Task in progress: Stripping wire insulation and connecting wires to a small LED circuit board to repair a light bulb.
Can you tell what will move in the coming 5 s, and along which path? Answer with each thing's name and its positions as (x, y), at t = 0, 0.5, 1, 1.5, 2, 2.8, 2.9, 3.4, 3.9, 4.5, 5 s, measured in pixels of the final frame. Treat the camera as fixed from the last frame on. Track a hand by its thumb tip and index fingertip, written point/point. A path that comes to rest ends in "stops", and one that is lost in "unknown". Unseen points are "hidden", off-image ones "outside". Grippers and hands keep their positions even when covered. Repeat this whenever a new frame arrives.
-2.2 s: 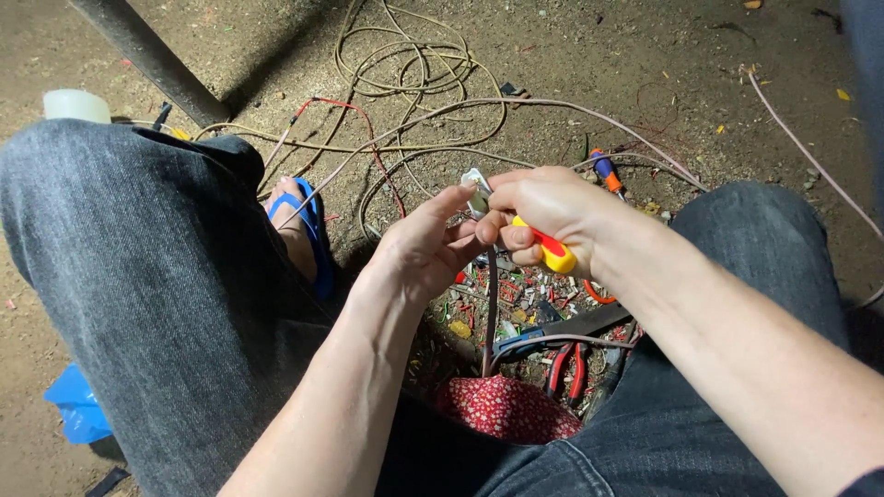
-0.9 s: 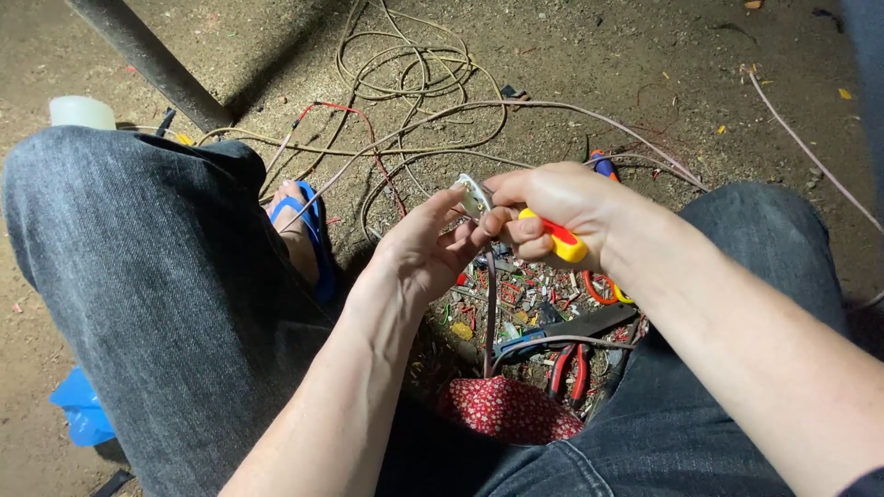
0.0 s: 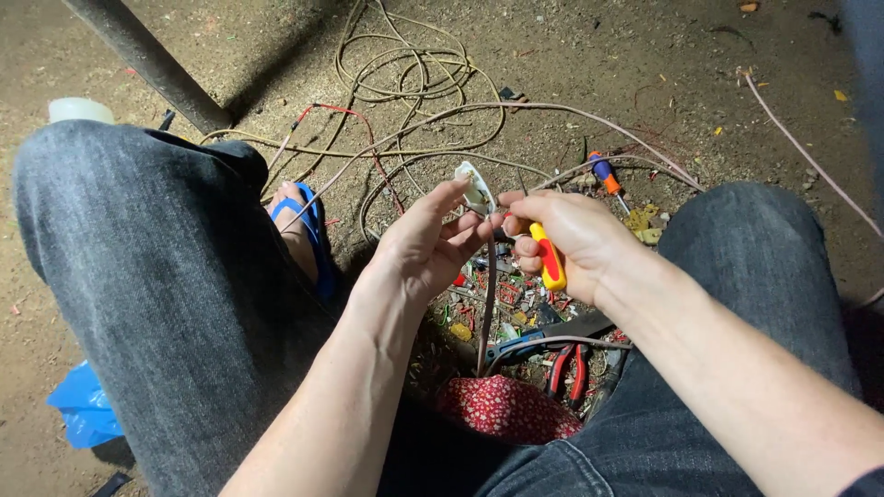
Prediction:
small white inline switch housing: (475, 188) (483, 200) (492, 213) (485, 234) (482, 246) (479, 243) (478, 244) (482, 212) (480, 187) (481, 184) (489, 183)
yellow and red screwdriver: (546, 254) (546, 300) (556, 297) (553, 315) (549, 319) (542, 319) (542, 320) (540, 297) (539, 273) stops
pinkish electrical cable: (490, 293) (497, 301) (516, 305) (517, 330) (515, 335) (515, 333) (515, 333) (513, 306) (510, 284) (502, 287) (496, 288)
left hand: (462, 173)/(461, 192) (476, 190)/(472, 204) (488, 195)/(474, 213) (467, 213)/(480, 207) (466, 231)/(459, 230) (467, 228)/(460, 236) (466, 228)/(460, 236) (470, 192)/(475, 204) (454, 178)/(484, 179) (462, 179)/(476, 169) (472, 173)/(469, 160)
right hand: (515, 203)/(507, 200) (504, 216)/(511, 244) (504, 220)/(522, 240) (508, 250)/(493, 258) (497, 255)/(507, 266) (490, 256)/(504, 266) (492, 260)/(506, 266) (494, 234)/(503, 243) (492, 211)/(500, 221) (488, 210)/(501, 219) (494, 214)/(505, 225)

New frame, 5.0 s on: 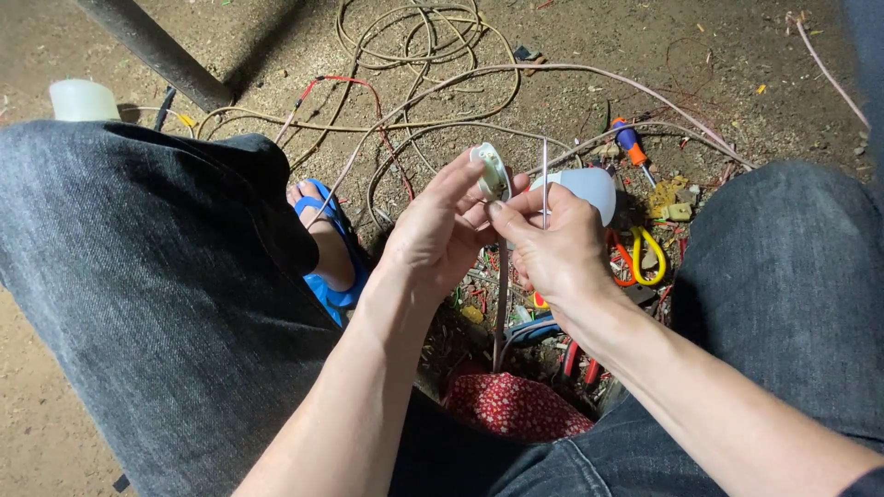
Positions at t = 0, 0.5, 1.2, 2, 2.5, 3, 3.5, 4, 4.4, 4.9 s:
yellow and red screwdriver: (543, 272) (542, 270) (538, 274) (561, 264) (548, 285) (537, 288) stops
pinkish electrical cable: (503, 283) (498, 280) (491, 282) (478, 279) (481, 277) (481, 280) (480, 283) (479, 283) (487, 287) (486, 287)
left hand: (473, 164)/(472, 147) (483, 165)/(492, 166) (484, 167)/(486, 163) (474, 171)/(475, 161) (469, 175)/(469, 157) (471, 173)/(472, 158) (476, 173)/(480, 163) (478, 177)/(472, 153) (476, 183)/(465, 150) (501, 187)/(475, 135)
right hand: (497, 207)/(510, 217) (489, 203)/(509, 213) (487, 208)/(512, 214) (544, 157)/(511, 189) (489, 218)/(502, 217) (480, 228)/(493, 230) (482, 223)/(496, 232) (474, 225)/(494, 233) (476, 230)/(498, 240) (503, 248)/(502, 241)

